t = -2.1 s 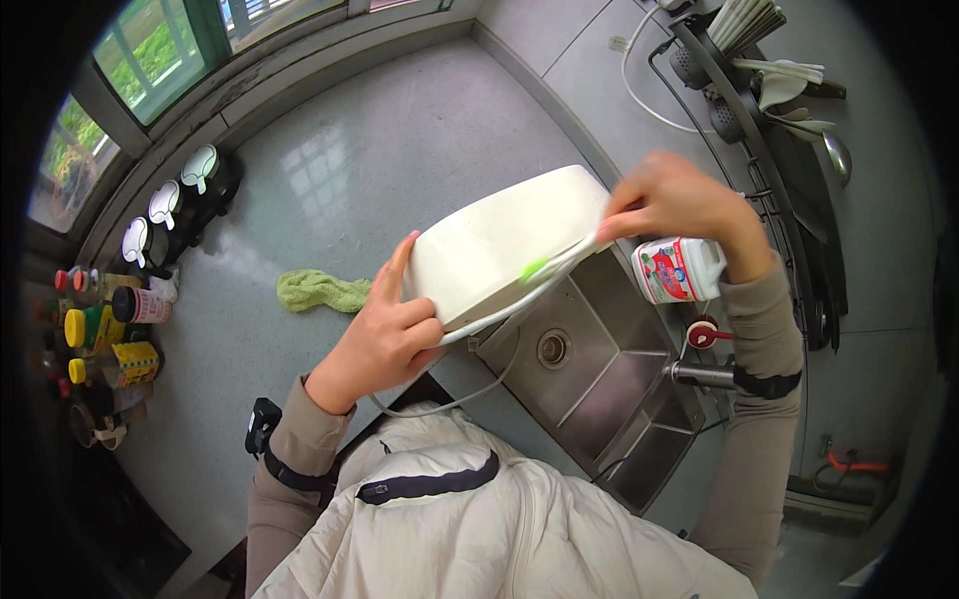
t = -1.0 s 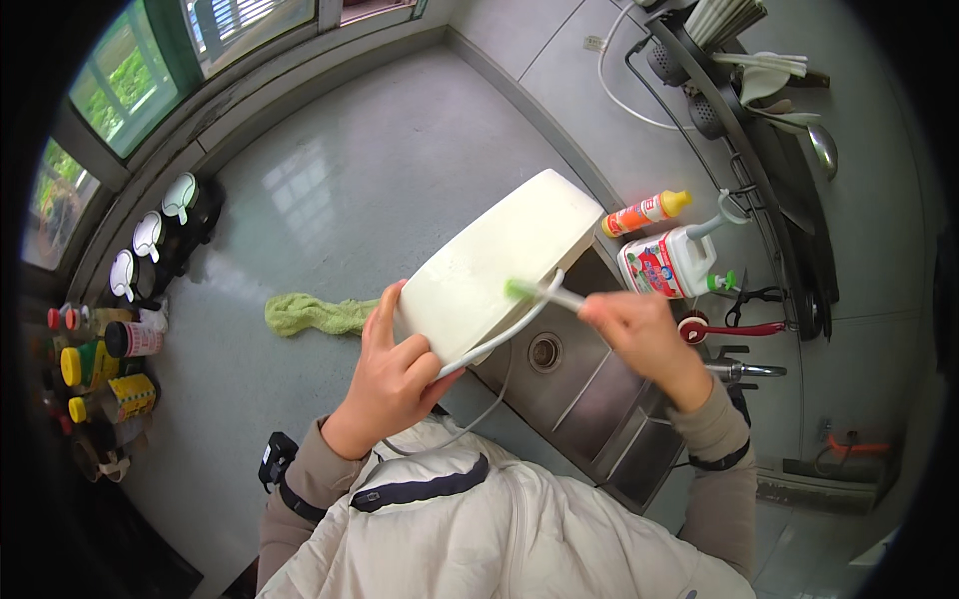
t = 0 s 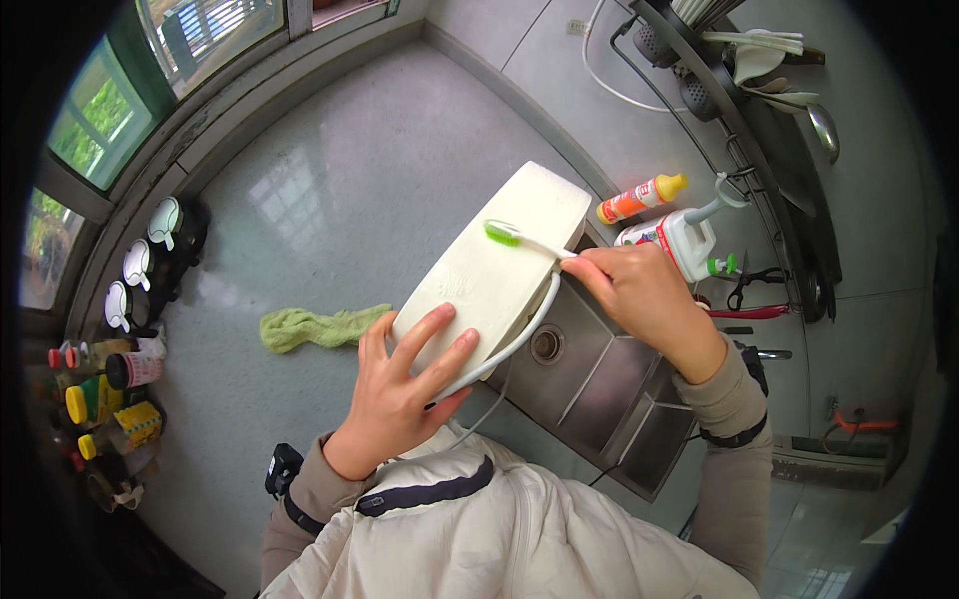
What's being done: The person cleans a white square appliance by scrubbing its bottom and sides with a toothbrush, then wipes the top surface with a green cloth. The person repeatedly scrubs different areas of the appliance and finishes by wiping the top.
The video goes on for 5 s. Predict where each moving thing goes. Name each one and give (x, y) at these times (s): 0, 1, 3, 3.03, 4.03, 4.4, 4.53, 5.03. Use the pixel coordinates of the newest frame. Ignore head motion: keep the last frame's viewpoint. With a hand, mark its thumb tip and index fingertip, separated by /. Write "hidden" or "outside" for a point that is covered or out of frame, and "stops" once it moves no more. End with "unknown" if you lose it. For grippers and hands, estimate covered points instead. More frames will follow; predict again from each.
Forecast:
white toothbrush with green bristles: (542, 247) (549, 236) (576, 249) (560, 283) (574, 287) (604, 239) (574, 280) (574, 262)
right hand: (587, 268)/(604, 275) (590, 271)/(613, 280) (620, 303)/(583, 264) (613, 318)/(571, 284) (619, 321)/(587, 290) (630, 293)/(607, 254) (625, 313)/(590, 283) (607, 286)/(578, 250)

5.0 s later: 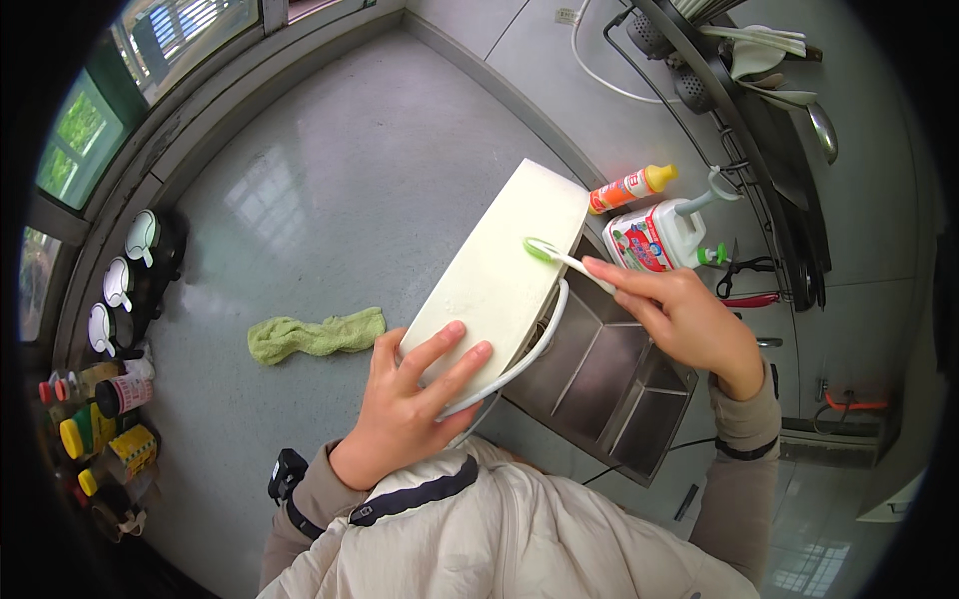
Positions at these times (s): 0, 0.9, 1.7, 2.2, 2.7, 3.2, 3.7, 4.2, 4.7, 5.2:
white square appliance with power cord: (498, 274) (495, 275) (495, 275) (498, 275) (494, 273) (486, 293) (482, 276) (476, 279) (518, 308) (532, 311)
white toothbrush with green bristles: (575, 265) (561, 274) (499, 308) (571, 279) (567, 297) (549, 268) (544, 276) (525, 371) (621, 337) (638, 310)
left hand: (465, 401)/(485, 352) (468, 404)/(486, 354) (465, 404)/(485, 356) (463, 401)/(482, 353) (464, 399)/(480, 351) (456, 441)/(436, 421) (468, 366)/(396, 333) (460, 376)/(396, 337) (477, 397)/(419, 351) (484, 395)/(443, 350)
right hand: (609, 288)/(579, 253) (602, 294)/(570, 254) (568, 325)/(520, 297) (616, 311)/(585, 276) (623, 310)/(595, 276) (594, 308)/(562, 269) (587, 320)/(563, 280) (581, 387)/(544, 368) (630, 380)/(635, 352) (657, 355)/(658, 317)

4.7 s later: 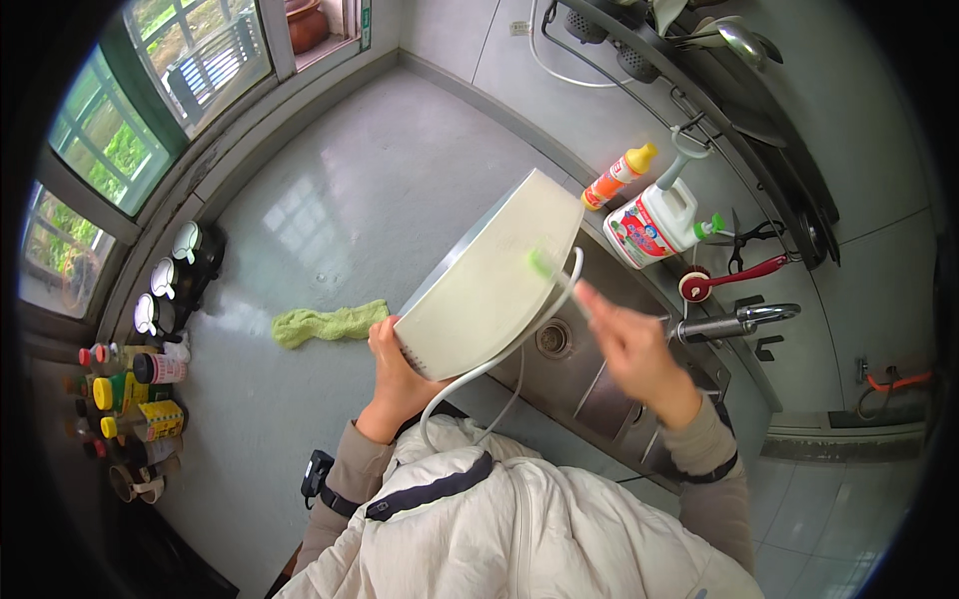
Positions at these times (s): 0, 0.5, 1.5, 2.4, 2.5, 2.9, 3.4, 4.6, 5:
white toothbrush with green bristles: (566, 282) (586, 258) (539, 306) (574, 280) (566, 292) (519, 326) (577, 336) (539, 323) (587, 257)
right hand: (591, 332)/(575, 290) (620, 305)/(605, 260) (584, 334)/(555, 299) (605, 328)/(587, 280) (597, 335)/(581, 287) (580, 374)/(548, 336) (602, 362)/(579, 323) (587, 351)/(548, 310) (610, 310)/(602, 267)

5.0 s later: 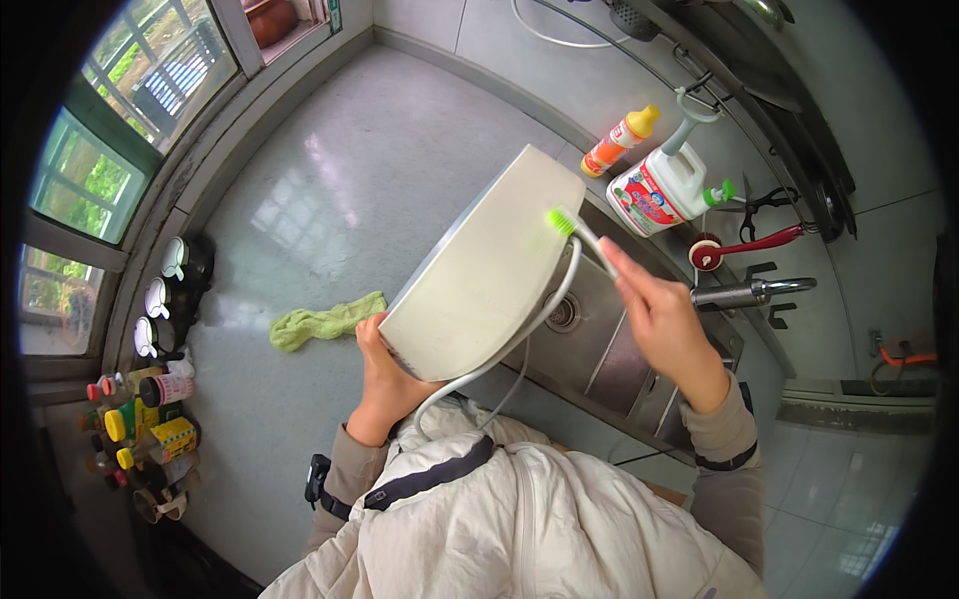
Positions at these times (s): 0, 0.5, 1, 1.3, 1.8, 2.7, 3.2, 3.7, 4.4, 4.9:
white square appliance with power cord: (489, 268) (477, 243) (484, 241) (500, 252) (509, 257) (538, 263) (534, 245) (510, 216) (501, 209) (497, 210)
white toothbrush with green bristles: (590, 240) (507, 325) (561, 264) (547, 272) (549, 267) (516, 343) (519, 337) (566, 232) (483, 264) (471, 276)
left hand: (452, 369)/(384, 311) (448, 342)/(382, 276) (465, 334)/(391, 265) (489, 330)/(421, 266) (504, 338)/(446, 272) (502, 338)/(453, 273) (497, 319)/(451, 251) (471, 281)/(436, 196) (449, 268)/(419, 167) (443, 270)/(411, 169)
right hand: (619, 297)/(608, 250) (582, 351)/(535, 326) (597, 313)/(568, 275) (597, 325)/(553, 279) (602, 328)/(562, 272) (597, 354)/(567, 310) (576, 371)/(539, 349) (577, 291)/(571, 255) (535, 278)/(514, 254) (536, 277)/(519, 251)

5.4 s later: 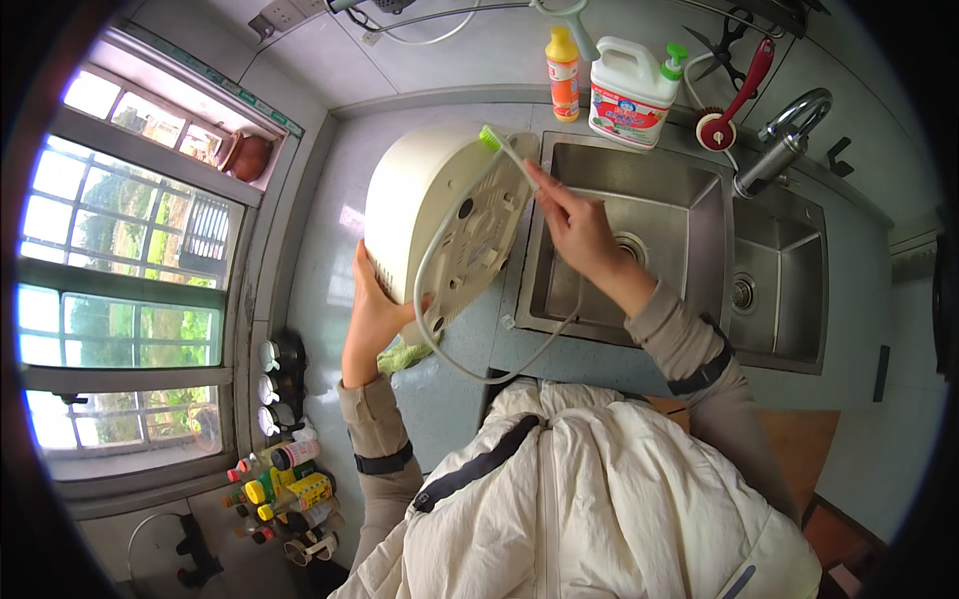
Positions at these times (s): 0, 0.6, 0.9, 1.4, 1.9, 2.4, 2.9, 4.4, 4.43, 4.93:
white square appliance with power cord: (448, 225) (431, 228) (422, 229) (425, 228) stops
white toothbrush with green bristles: (518, 160) (462, 194) (458, 197) (457, 263) (476, 273) (494, 282) (496, 275) (504, 291) (502, 295) (458, 325)
left hand: (433, 297)/(370, 234) (419, 305)/(354, 250) (414, 304)/(351, 254) (410, 290)/(355, 251) (405, 283)/(358, 247) (408, 270)/(363, 241) (412, 267)/(364, 235) (415, 274)/(369, 242) (414, 270)/(370, 241) (411, 254)/(363, 235)
right hand: (537, 199)/(527, 157) (492, 227)/(489, 189) (483, 229)/(482, 192) (475, 304)/(467, 268) (483, 311)/(477, 276) (498, 319)/(497, 284) (498, 298)/(497, 271) (507, 304)/(504, 286) (505, 310)/(502, 290) (472, 351)/(468, 307)

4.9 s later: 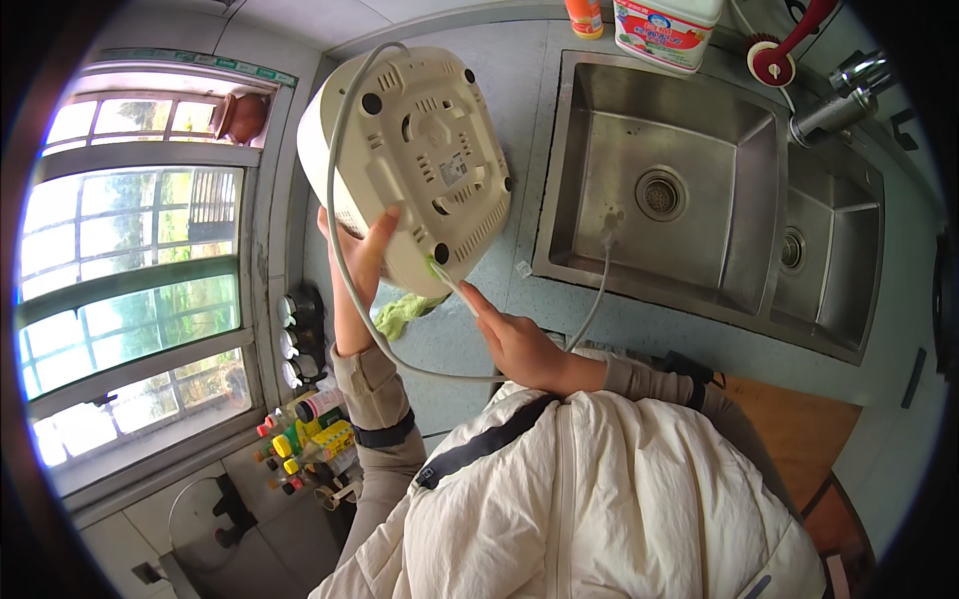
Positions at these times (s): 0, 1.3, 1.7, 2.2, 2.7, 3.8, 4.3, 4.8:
white square appliance with power cord: (414, 165) (412, 169) (413, 170) (411, 170) (408, 176) (397, 194) (405, 180) (402, 179)
white toothbrush with green bristles: (453, 283) (455, 278) (485, 265) (476, 270) (469, 277) (455, 267) (471, 257) (455, 273)
left hand: (392, 206)/(343, 188) (394, 209)/(343, 197) (395, 213)/(342, 193) (399, 237)/(350, 206) (396, 252)/(339, 225) (363, 258)/(345, 246) (380, 250)/(334, 223) (379, 256)/(333, 231)
right hand: (470, 311)/(462, 262) (494, 317)/(474, 279) (506, 304)/(494, 263) (506, 304)/(482, 270) (505, 305)/(483, 271) (480, 297)/(464, 262) (500, 275)/(478, 245) (485, 294)/(464, 271)

